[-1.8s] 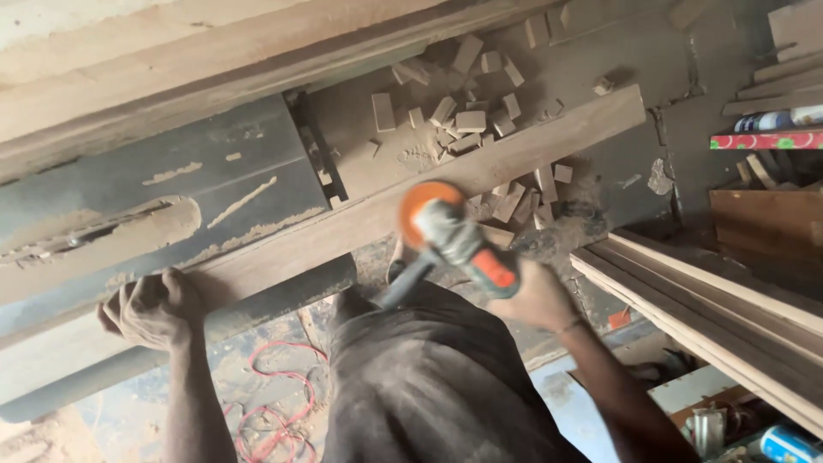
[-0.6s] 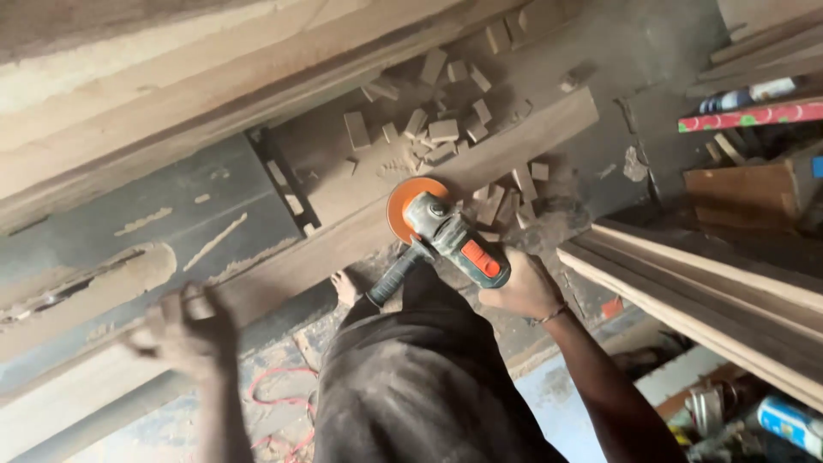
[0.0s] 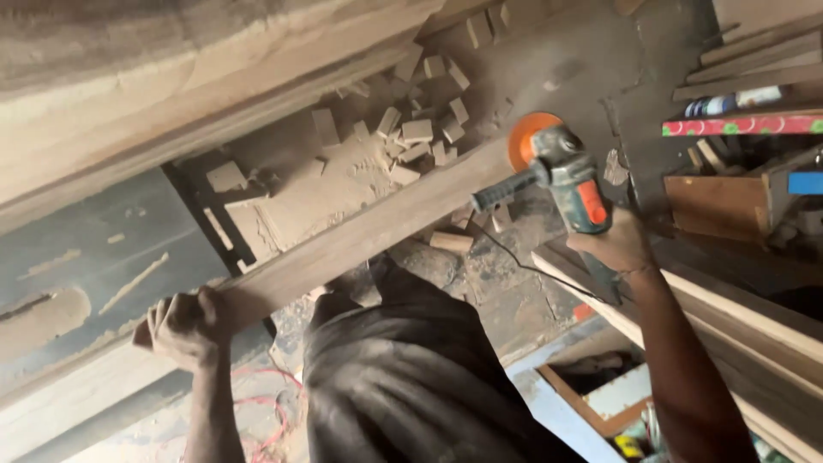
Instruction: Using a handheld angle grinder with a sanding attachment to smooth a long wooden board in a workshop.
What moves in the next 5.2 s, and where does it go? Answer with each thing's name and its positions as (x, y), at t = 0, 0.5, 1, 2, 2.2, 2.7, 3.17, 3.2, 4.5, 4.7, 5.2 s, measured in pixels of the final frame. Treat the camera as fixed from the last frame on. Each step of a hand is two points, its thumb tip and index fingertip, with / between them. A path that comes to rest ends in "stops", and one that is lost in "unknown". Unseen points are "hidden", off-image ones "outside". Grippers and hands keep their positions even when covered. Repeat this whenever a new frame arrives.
angle grinder with orange sanding disc: (567, 177) (478, 227) (573, 193) (425, 246) (371, 256) (131, 383) outside outside outside outside outside
long wooden board: (122, 364) (115, 379) (116, 389) (144, 350) (144, 350) (144, 350) (144, 350) (144, 350) (75, 439) (84, 435) (48, 419)
left hand: (201, 297)/(201, 308) (196, 303)/(199, 322) (194, 312)/(197, 327) (183, 301)/(186, 307) (95, 403)/(81, 401) outside outside outside outside outside outside
right hand: (570, 241)/(578, 221) (511, 278)/(512, 247) (579, 254)/(586, 235) (458, 306)/(457, 275) (396, 320)/(404, 294) (191, 419)/(185, 394) outside outside outside outside outside

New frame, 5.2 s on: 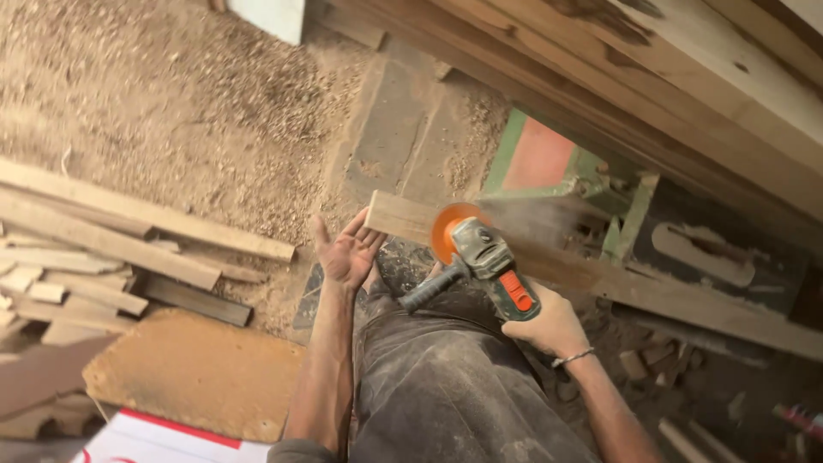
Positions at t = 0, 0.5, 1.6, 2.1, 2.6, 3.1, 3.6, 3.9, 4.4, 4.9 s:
angle grinder with orange sanding disc: (487, 260) (591, 296) (508, 263) (450, 258) (543, 297) (622, 334) (678, 363) (759, 422) (754, 399) (565, 288)
long wooden board: (682, 302) (711, 309) (676, 293) (665, 308) (713, 316) (734, 312) (738, 313) (740, 310) (716, 291) (679, 285)
left hand: (310, 220)/(370, 210) (350, 200)/(380, 205) (314, 206)/(371, 197) (303, 213)/(373, 201) (362, 203)/(394, 204) (399, 207)/(389, 210) (388, 203)/(376, 207) (398, 178)/(388, 194) (376, 162)/(368, 167) (352, 200)/(361, 197)
right hand: (505, 324)/(513, 283) (592, 359)/(604, 340) (516, 331)/(524, 303) (472, 322)/(477, 281) (555, 359)/(565, 331) (626, 395)/(637, 376) (669, 420)/(679, 408) (699, 446)/(712, 434) (701, 435)/(707, 407) (571, 353)/(579, 323)

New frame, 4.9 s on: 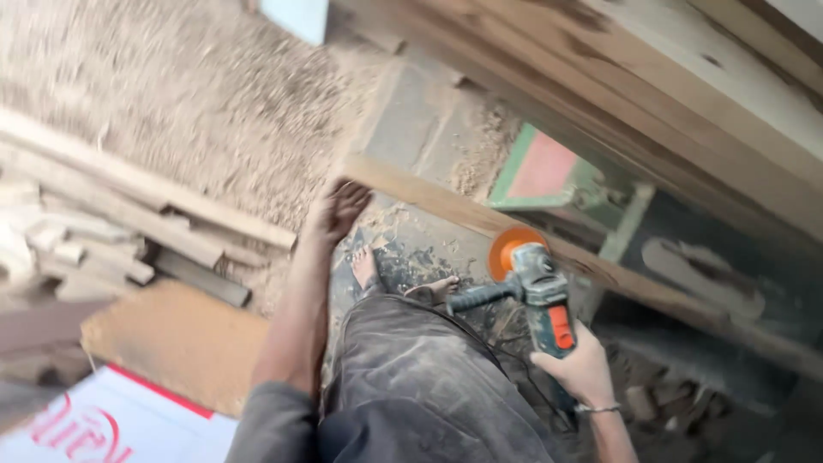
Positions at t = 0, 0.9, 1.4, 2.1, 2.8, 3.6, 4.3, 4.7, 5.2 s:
angle grinder with orange sanding disc: (541, 291) (393, 222) (453, 233) (585, 307) (468, 242) (451, 212) (640, 319) (691, 368) (578, 283)
long wooden board: (682, 306) (570, 299) (639, 303) (704, 315) (686, 316) (715, 318) (762, 342) (751, 342) (742, 320)
left hand: (341, 178)/(354, 176) (344, 192)/(360, 192) (363, 179)/(384, 179) (371, 178)/(383, 177) (376, 174)/(394, 175) (385, 174)/(399, 176) (377, 159)/(385, 159) (403, 168)/(386, 160) (405, 158)/(390, 153)
right hand: (535, 357)/(552, 328) (405, 282)/(419, 254) (458, 295)/(478, 273) (570, 370)/(587, 356) (474, 310)/(492, 274) (466, 277)/(479, 238) (629, 387)/(646, 369) (671, 426)/(685, 412) (583, 350)/(601, 320)

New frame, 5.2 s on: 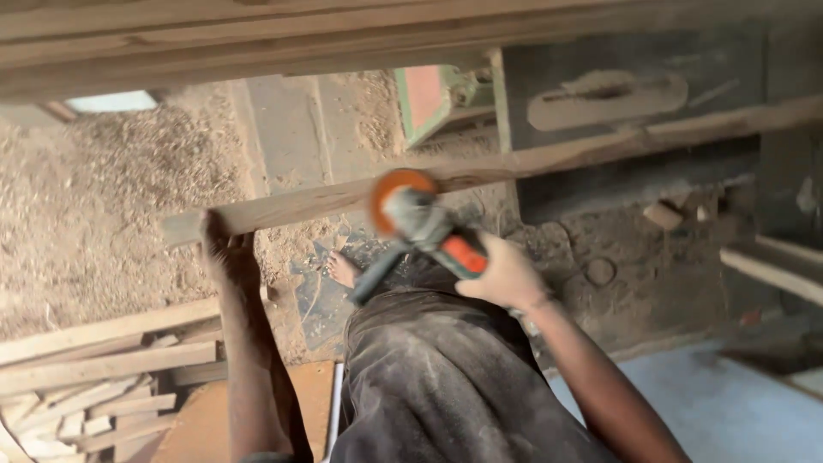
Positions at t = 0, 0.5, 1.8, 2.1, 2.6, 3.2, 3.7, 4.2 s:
angle grinder with orange sanding disc: (427, 225) (530, 228) (555, 206) (605, 204) (726, 180) (607, 202) (716, 203) (805, 195)
long wooden board: (617, 145) (631, 156) (633, 157) (617, 166) (566, 169) (572, 168) (569, 182) (519, 191)
left hand: (207, 219)/(208, 215) (201, 223)/(204, 210) (218, 227)/(220, 213) (194, 238)/(199, 225) (232, 231)/(249, 222) (305, 214)/(287, 200) (315, 219)/(290, 210) (353, 242)/(328, 220)
right hand: (464, 285)/(473, 242) (552, 290)/(562, 258) (572, 273)/(581, 242) (623, 268)/(633, 236) (722, 243)/(732, 227) (647, 258)/(649, 218) (726, 259)/(733, 229) (807, 250)/(816, 225)

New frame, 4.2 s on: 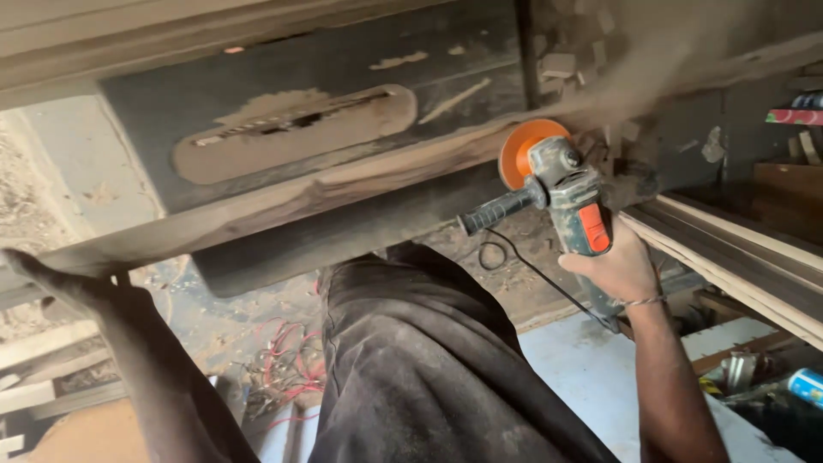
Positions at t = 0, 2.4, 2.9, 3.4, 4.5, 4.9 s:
angle grinder with orange sanding disc: (568, 188) (761, 115) (629, 142) (763, 129) (724, 109) (816, 77)
long wooden board: (319, 192) hidden (319, 177) (314, 183) (293, 200) (380, 150)
right hand: (564, 258)/(582, 223) (741, 176)/(742, 162) (660, 204)/(662, 161) (770, 192)/(782, 160) (761, 160)/(763, 117) (819, 139)/outside

